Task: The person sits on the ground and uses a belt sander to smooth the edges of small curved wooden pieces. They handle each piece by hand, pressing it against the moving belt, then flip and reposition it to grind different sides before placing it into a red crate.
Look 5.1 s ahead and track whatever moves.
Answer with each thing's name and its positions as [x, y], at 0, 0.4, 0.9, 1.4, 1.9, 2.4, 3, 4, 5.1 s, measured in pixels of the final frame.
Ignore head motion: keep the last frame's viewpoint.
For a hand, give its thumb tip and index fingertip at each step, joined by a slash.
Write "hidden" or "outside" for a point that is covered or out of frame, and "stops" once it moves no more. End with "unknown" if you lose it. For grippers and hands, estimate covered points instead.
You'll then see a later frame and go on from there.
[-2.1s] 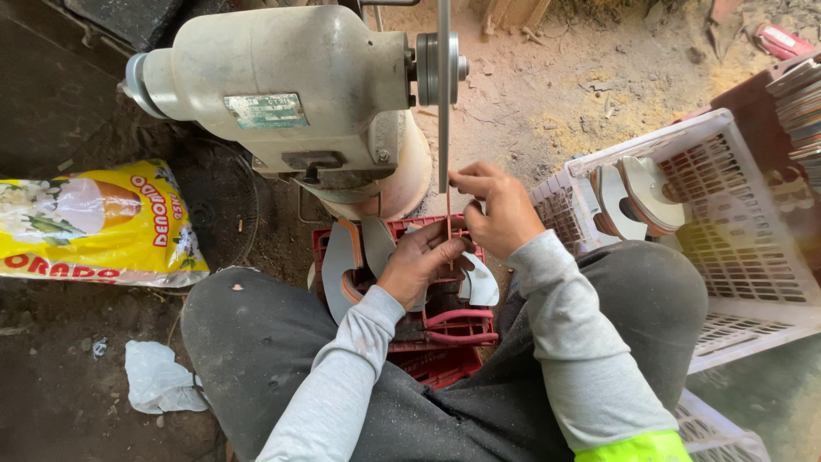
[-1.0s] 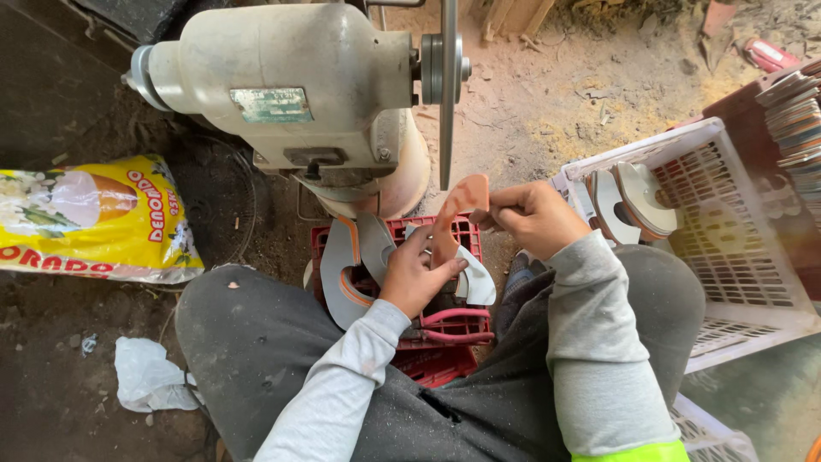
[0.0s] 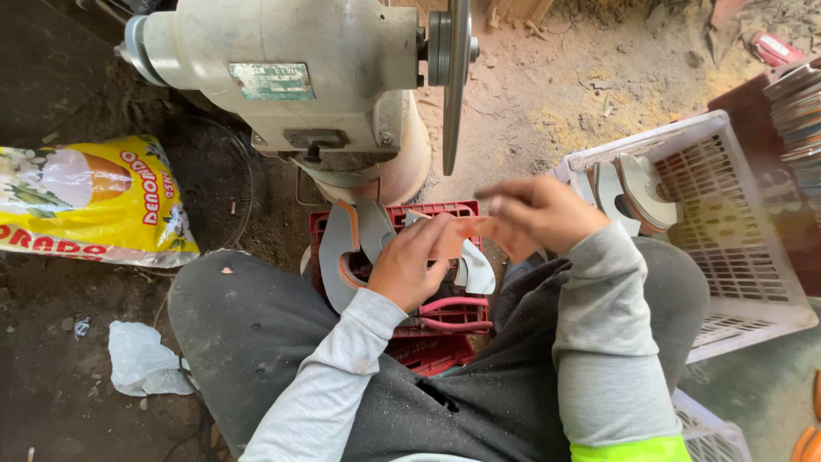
curved wooden piece with orange patches: [485, 230] [490, 177] [455, 186] [453, 208] [453, 197] [454, 188] [459, 193] [461, 194] [463, 231]
left hand: [444, 262]/[445, 218] [486, 262]/[459, 218] [464, 224]/[467, 201] [460, 263]/[464, 236] [460, 247]/[464, 218] [457, 241]/[458, 211] [463, 264]/[464, 235] [470, 252]/[472, 239] [420, 227]/[406, 226]
right hand: [497, 207]/[482, 200] [493, 199]/[512, 190] [475, 160]/[463, 139] [485, 201]/[456, 177] [474, 175]/[459, 153] [477, 178]/[461, 150] [483, 196]/[462, 181] [480, 209]/[458, 164] [477, 234]/[465, 217]

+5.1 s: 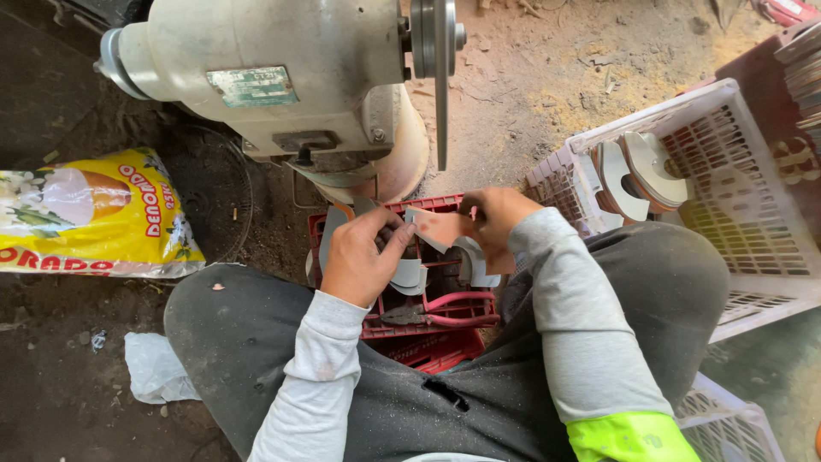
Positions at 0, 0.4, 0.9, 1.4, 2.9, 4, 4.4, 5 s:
curved wooden piece with orange patches: [459, 228] [409, 233] [487, 246] stops
gray curved wooden piece: [407, 273] [407, 273] [383, 254] [438, 233] [468, 204] [466, 187] [450, 164] [464, 203]
left hand: [414, 227]/[399, 227] [393, 223]/[381, 222] [388, 218]/[378, 216] [402, 226]/[389, 212] [451, 253]/[440, 220] [456, 242]/[442, 212] [455, 187]/[459, 196] [464, 264]/[453, 236]
right hand: [477, 227]/[464, 210] [435, 247]/[435, 229] [396, 287]/[395, 261] [485, 225]/[477, 218] [500, 189]/[478, 177] [493, 177]/[476, 157] [469, 140]/[450, 109] [493, 204]/[463, 194]

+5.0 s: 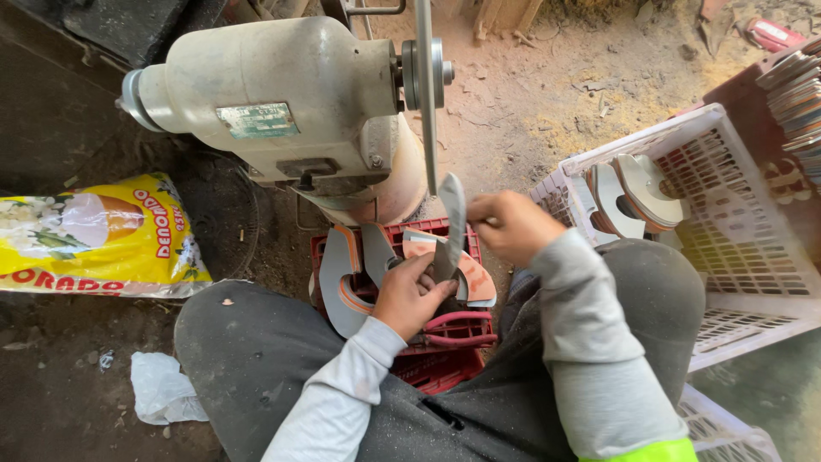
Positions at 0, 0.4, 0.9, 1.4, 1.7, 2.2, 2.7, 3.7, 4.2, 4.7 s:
gray curved wooden piece: [454, 227] [442, 182] [441, 183] [475, 255] [464, 243] [440, 183] [442, 219] [439, 215] [437, 216] [436, 222]
left hand: [455, 285]/[445, 258] [447, 226]/[456, 227] [446, 227]/[451, 242] [516, 341]/[489, 313] [485, 318]/[444, 230] [450, 218]/[452, 196] [457, 262]/[459, 238] [448, 253]/[454, 226] [449, 247]/[447, 214] [450, 255]/[447, 218]
right hand: [481, 228]/[453, 218] [463, 183]/[444, 153] [462, 189]/[438, 148] [489, 276]/[474, 231] [491, 230]/[486, 207] [470, 176]/[440, 135] [476, 208]/[444, 176] [464, 202]/[440, 176] [460, 189]/[438, 172] [461, 198]/[432, 179]

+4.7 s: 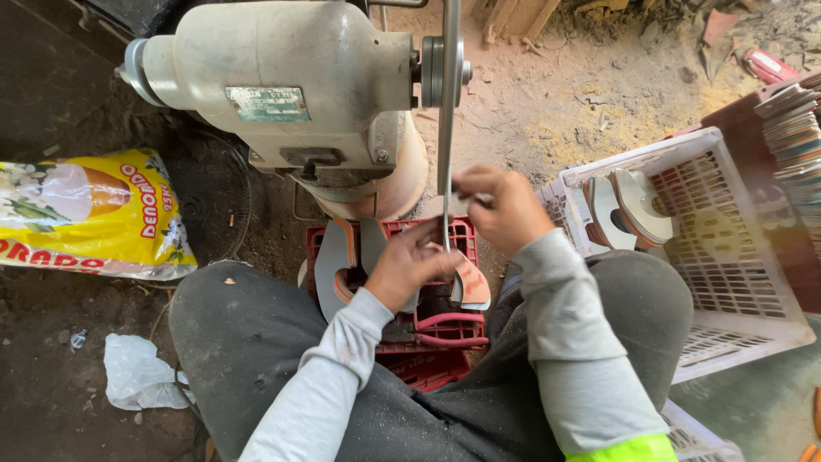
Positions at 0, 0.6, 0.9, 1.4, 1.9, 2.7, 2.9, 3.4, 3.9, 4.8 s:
gray curved wooden piece: [446, 221] [446, 212] [447, 224] [491, 235] [467, 188] [457, 189] [466, 216] [458, 174] [473, 226] [454, 208]
left hand: [459, 255]/[456, 218] [455, 229]/[460, 211] [458, 267]/[456, 232] [451, 269]/[422, 213] [474, 244]/[469, 218] [458, 231]/[466, 226] [467, 273]/[460, 238] [461, 218]/[467, 208] [447, 273]/[434, 233] [457, 256]/[458, 231]
right hand: [473, 199]/[446, 177] [472, 177]/[449, 156] [476, 201]/[454, 191] [508, 231]/[504, 219] [468, 202]/[475, 197] [478, 183]/[455, 144] [492, 220]/[465, 200] [479, 169]/[456, 131] [519, 236]/[477, 210] [490, 203]/[459, 160]

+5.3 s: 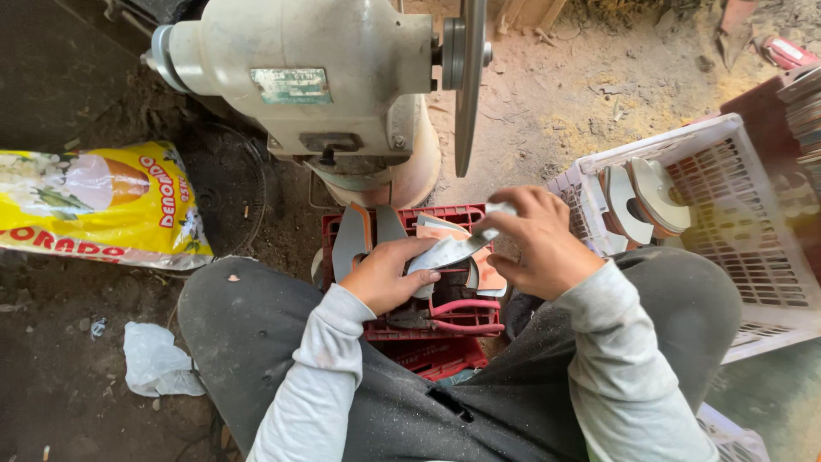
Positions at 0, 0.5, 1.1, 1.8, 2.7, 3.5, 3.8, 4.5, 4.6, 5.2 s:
gray curved wooden piece: [464, 245] [459, 243] [431, 236] [496, 255] stops
gray curved wooden piece: [390, 230] [390, 230] [390, 230] [390, 250] [448, 219] [474, 171] [474, 163] [480, 171] [473, 170] [473, 178]
orange curved wooden piece: hidden hidden hidden [385, 219] [393, 229] [401, 224] stops
left hand: [436, 278]/[439, 246] [416, 235]/[403, 213] [403, 231]/[393, 208] [397, 220]/[383, 199] [434, 245]/[433, 238] [484, 209]/[488, 199] [486, 195]/[489, 189] [487, 237]/[485, 208] [484, 215]/[485, 195] [485, 224]/[487, 210]
right hand: [495, 262]/[478, 231] [480, 238]/[471, 230] [457, 250]/[466, 226] [398, 289]/[399, 266] [450, 227]/[460, 221] [500, 158]/[482, 127] [499, 149]/[477, 118] [505, 172]/[483, 150] [500, 155]/[480, 125] [500, 167]/[479, 138]

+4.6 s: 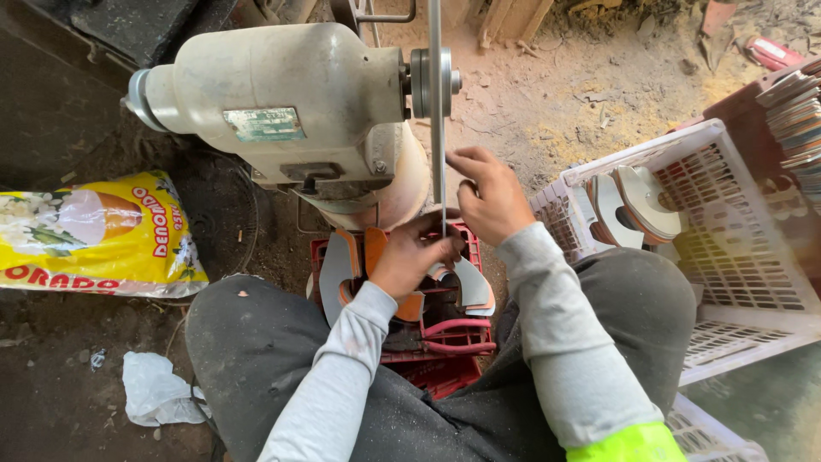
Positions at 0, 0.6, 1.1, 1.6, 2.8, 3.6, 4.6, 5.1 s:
gray curved wooden piece: [444, 199] [444, 208] [447, 194] [444, 206] [445, 222] [464, 256] [445, 208] [451, 201]
left hand: [459, 242]/[461, 220] [458, 252]/[462, 236] [462, 247]/[460, 228] [458, 246]/[460, 247] [459, 265]/[458, 262] [466, 296]/[453, 250] [450, 249]/[462, 244] [462, 260]/[464, 251]
right hand: [470, 182]/[449, 154] [471, 194]/[449, 166] [472, 184]/[451, 159] [464, 198]/[439, 158] [461, 222]/[441, 174] [494, 227]/[483, 212] [474, 210]/[447, 175] [480, 198]/[453, 186]

